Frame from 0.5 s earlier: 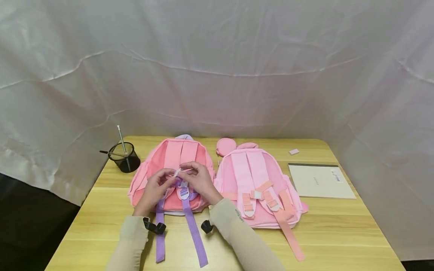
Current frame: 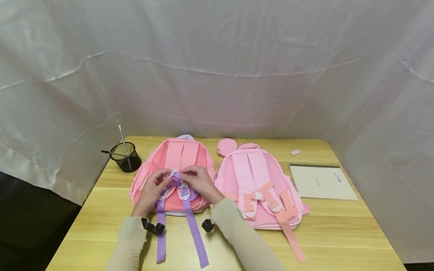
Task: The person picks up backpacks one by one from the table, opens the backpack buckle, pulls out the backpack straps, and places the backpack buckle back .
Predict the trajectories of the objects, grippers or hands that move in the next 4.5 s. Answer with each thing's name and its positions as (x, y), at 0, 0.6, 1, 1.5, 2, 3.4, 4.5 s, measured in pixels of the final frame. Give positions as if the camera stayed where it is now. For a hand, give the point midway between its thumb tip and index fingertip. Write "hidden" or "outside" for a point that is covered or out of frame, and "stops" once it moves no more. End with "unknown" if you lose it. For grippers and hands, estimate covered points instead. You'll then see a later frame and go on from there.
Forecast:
left hand: (173, 175) (175, 176) (177, 179) (178, 179) (179, 180) (180, 187) (181, 181)
right hand: (181, 174) (181, 173) (180, 173) (180, 173) (177, 176) (185, 163) (195, 159)

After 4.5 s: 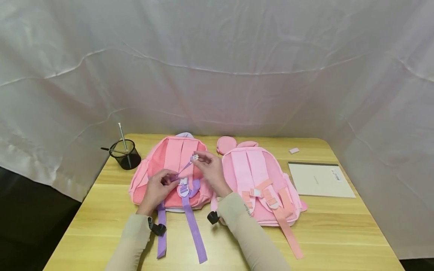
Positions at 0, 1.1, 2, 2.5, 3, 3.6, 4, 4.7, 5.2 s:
left hand: (180, 178) (176, 179) (176, 179) (175, 179) (181, 175) (226, 184) (250, 191) stops
right hand: (194, 157) (206, 162) (207, 163) (207, 163) (211, 159) (252, 160) (261, 184) (255, 192) (256, 189)

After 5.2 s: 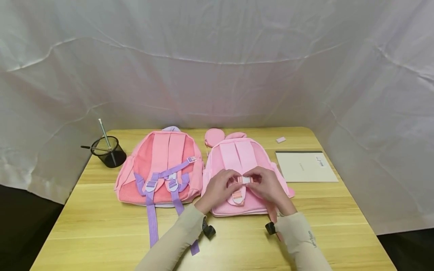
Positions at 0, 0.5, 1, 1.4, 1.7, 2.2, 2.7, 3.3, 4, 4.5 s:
right hand: (246, 180) (245, 182) (247, 184) (247, 185) (248, 186) (254, 183) (254, 182) (256, 175) (241, 183) (241, 182)

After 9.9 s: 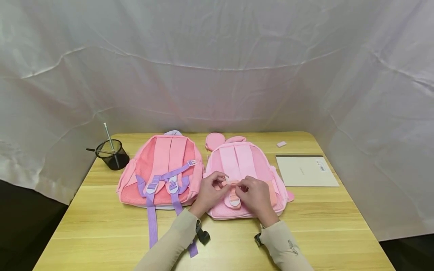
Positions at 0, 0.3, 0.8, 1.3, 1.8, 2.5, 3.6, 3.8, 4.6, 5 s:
right hand: (238, 188) (236, 185) (240, 186) (233, 186) (233, 179) (232, 181) (231, 183) (231, 183) (238, 183) (232, 184)

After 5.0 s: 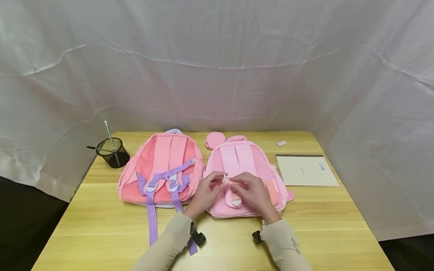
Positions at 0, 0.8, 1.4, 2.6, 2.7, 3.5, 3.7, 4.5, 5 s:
left hand: (228, 180) (227, 180) (227, 178) (218, 169) (217, 169) (212, 169) (211, 169) (206, 174) (206, 176)
right hand: (232, 183) (237, 184) (242, 184) (241, 181) (242, 181) (247, 176) stops

